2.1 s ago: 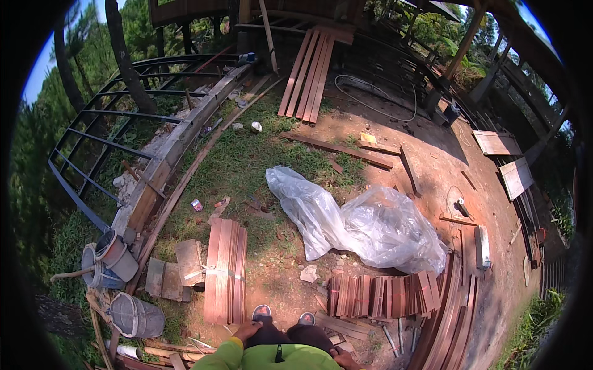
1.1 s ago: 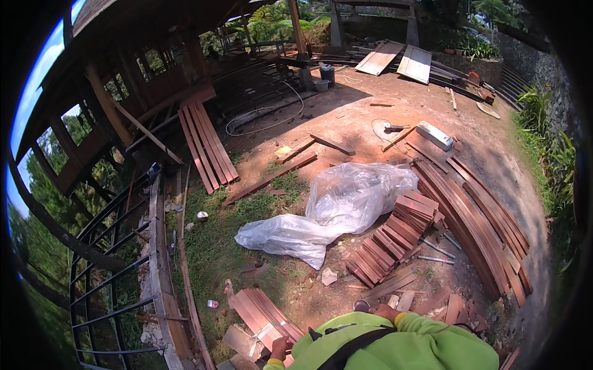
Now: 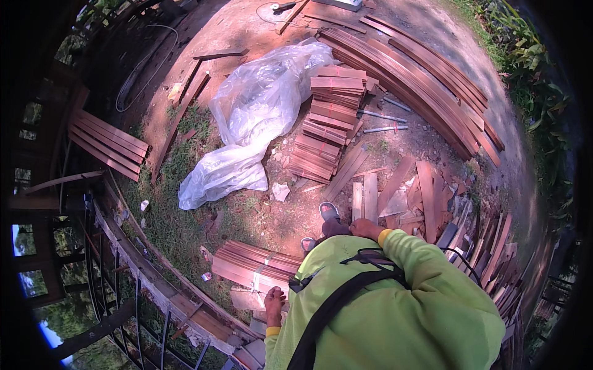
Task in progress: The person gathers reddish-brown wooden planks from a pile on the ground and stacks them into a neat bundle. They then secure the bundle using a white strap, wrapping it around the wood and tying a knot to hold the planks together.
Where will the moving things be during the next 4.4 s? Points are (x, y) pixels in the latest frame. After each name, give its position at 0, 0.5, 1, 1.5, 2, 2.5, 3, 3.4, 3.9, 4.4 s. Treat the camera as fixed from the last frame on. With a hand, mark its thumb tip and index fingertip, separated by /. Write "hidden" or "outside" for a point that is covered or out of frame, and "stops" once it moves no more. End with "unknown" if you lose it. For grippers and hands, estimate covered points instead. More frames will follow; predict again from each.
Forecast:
left hand: (277, 288)/(278, 287) (298, 303)/(290, 292) (301, 307)/(292, 293) (303, 305)/(292, 287) (300, 299)/(296, 297) (291, 300)/(290, 298) (259, 287)/(257, 284) (267, 277)/(263, 274) (277, 231)/(275, 229) (243, 213)/(240, 211)
right hand: (348, 228)/(352, 230) (353, 228)/(356, 228) (354, 226)/(358, 227) (355, 229)/(358, 229) (358, 234)/(361, 233) (354, 243)/(364, 242) (360, 257)/(362, 263) (364, 257)/(362, 264) (359, 247)/(360, 253) (333, 256)/(331, 259)

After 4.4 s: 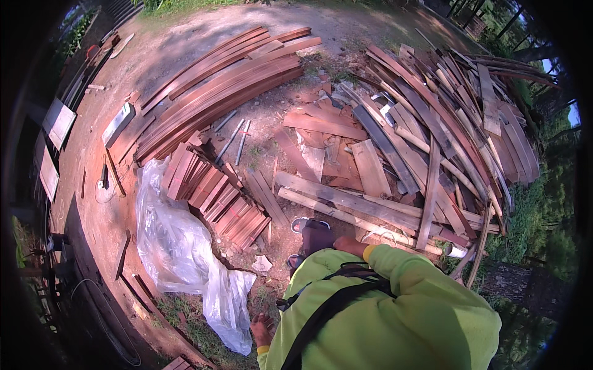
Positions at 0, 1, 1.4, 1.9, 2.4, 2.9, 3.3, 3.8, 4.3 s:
left hand: (261, 312)/(260, 312) (260, 295)/(255, 292) (298, 320)/(299, 319) (297, 295)/(296, 296) (321, 296)/(321, 296) (316, 308)/(319, 306) (313, 300)/(317, 299) (293, 268)/(296, 267) (251, 199)/(253, 204)
right hand: (332, 247)/(336, 248) (351, 261)/(352, 264) (336, 232)/(338, 230) (318, 218)/(321, 215) (309, 218)/(312, 216) (301, 223)/(296, 217) (297, 208)/(293, 201) (267, 166)/(264, 165) (280, 160)/(273, 159)

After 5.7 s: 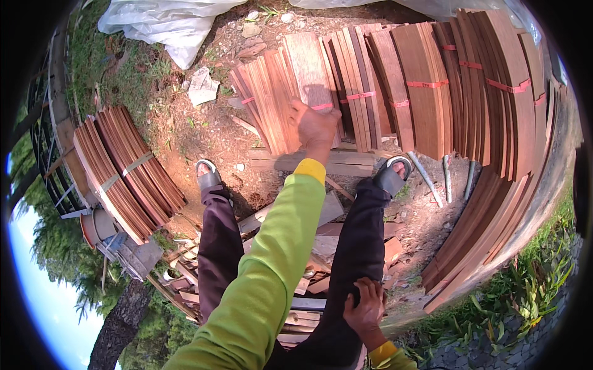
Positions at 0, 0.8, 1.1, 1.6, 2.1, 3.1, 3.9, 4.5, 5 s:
short plank bundle tied with red string: (310, 83) (306, 172) (332, 216) (383, 156) (550, 131) (431, 84) stops
stack of short reddish-brown planks: (265, 105) (265, 105) (265, 105) (265, 105) (265, 105) (265, 105) (282, 98) stops
left hand: (335, 114)/(299, 104) (296, 210)/(305, 179) (309, 252)/(326, 217) (358, 219)/(373, 183) (304, 231)/(312, 205) (259, 210)/(261, 198) (297, 123)/(279, 116) (311, 125)/(281, 112) (311, 125)/(286, 117)
right hand: (353, 297)/(359, 284) (348, 296)/(356, 282) (329, 264)/(347, 239) (368, 200)/(393, 173) (521, 177)/(560, 169) (321, 141)/(324, 119) (318, 136)/(321, 114) (324, 135)/(334, 113) (325, 136)/(332, 113)

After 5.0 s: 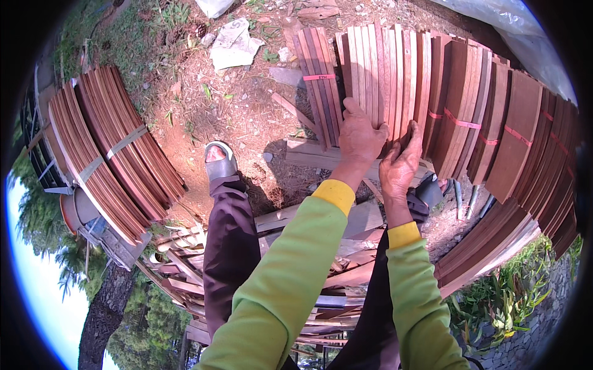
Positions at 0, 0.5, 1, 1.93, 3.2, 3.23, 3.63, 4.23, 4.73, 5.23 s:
long white strap: hidden hidden (185, 238) (185, 238) (203, 209) (206, 207) (217, 229) (214, 188) (194, 63) (210, 55)
stack of short reddish-brown planks: (362, 83) (355, 87) (362, 81) (360, 99) (355, 94) stops
left hand: (383, 127)/(354, 109) (375, 122)/(340, 104) (381, 119)/(346, 108) (385, 123)/(351, 112) (209, 226)/(212, 228) (209, 226)/(210, 227) (211, 240)/(207, 228) (116, 239)/(113, 237) (98, 137)/(96, 125) (116, 134)/(115, 119)
right hand: (400, 146)/(416, 124) (396, 147)/(411, 122) (400, 136)/(412, 116) (344, 54)/(336, 23) (359, 57)/(350, 23) (340, 70)/(329, 33) (239, 219)/(226, 207) (462, 79)/(464, 84) (370, 31)/(379, 28) (360, 38)/(356, 21)

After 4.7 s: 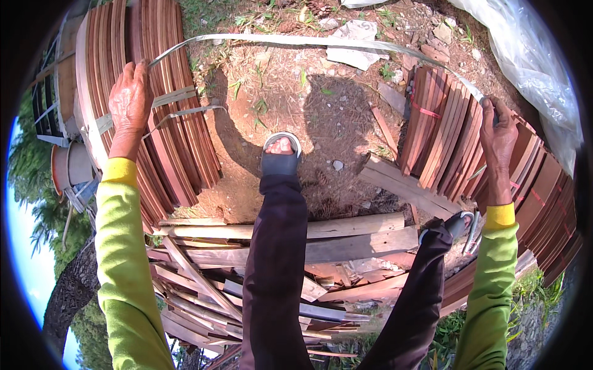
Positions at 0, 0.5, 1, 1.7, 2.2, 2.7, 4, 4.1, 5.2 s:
long white strap: (301, 41) (303, 39) (323, 44) (261, 53) stops
stack of short reddish-brown planks: (447, 134) (447, 134) (447, 134) (447, 134) (439, 126) (438, 177) (288, 59) (293, 54) (278, 56)
left hand: (140, 79)/(143, 62) (159, 85)/(165, 66) (168, 75)/(177, 55) (373, 136)/(363, 118) (446, 161)/(423, 145) (425, 216)/(415, 178) (295, 201)/(291, 183) (295, 201)/(294, 182) (293, 191)/(300, 176)
right hand: (486, 101)/(487, 98) (476, 101)/(476, 87) (497, 70)/(491, 56) (485, 149)/(490, 137) (458, 199)/(465, 189) (458, 188)/(436, 174) (295, 54)/(295, 65) (299, 49)/(297, 62) (286, 58)/(303, 61)

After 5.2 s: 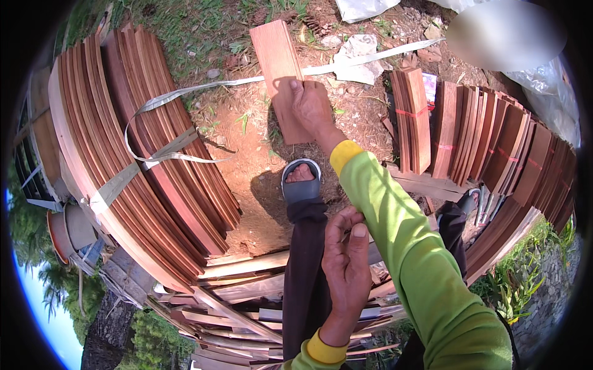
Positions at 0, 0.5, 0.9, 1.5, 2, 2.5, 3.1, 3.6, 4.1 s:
stack of short reddish-brown planks: (283, 81) (280, 81) (281, 83) (303, 73) stops
stack of short reddish-brown planks: (469, 134) (469, 134) (469, 134) (469, 134) (469, 134) (469, 134) (477, 128) (416, 212) (412, 213)
left hand: (360, 226)/(356, 209) (355, 229)/(352, 211) (355, 230)/(354, 212) (372, 223)/(366, 210) (373, 221)/(369, 207) (394, 220)/(387, 211) (410, 221)/(405, 212) (407, 219)/(393, 204) (399, 223)/(394, 210)
right hand: (291, 82)/(305, 81) (288, 87)/(307, 83) (285, 93)/(305, 86) (312, 82)/(319, 85) (337, 97)/(343, 90) (457, 145)/(484, 133) (461, 143)/(480, 139) (423, 256)/(437, 211) (424, 251)/(443, 210)

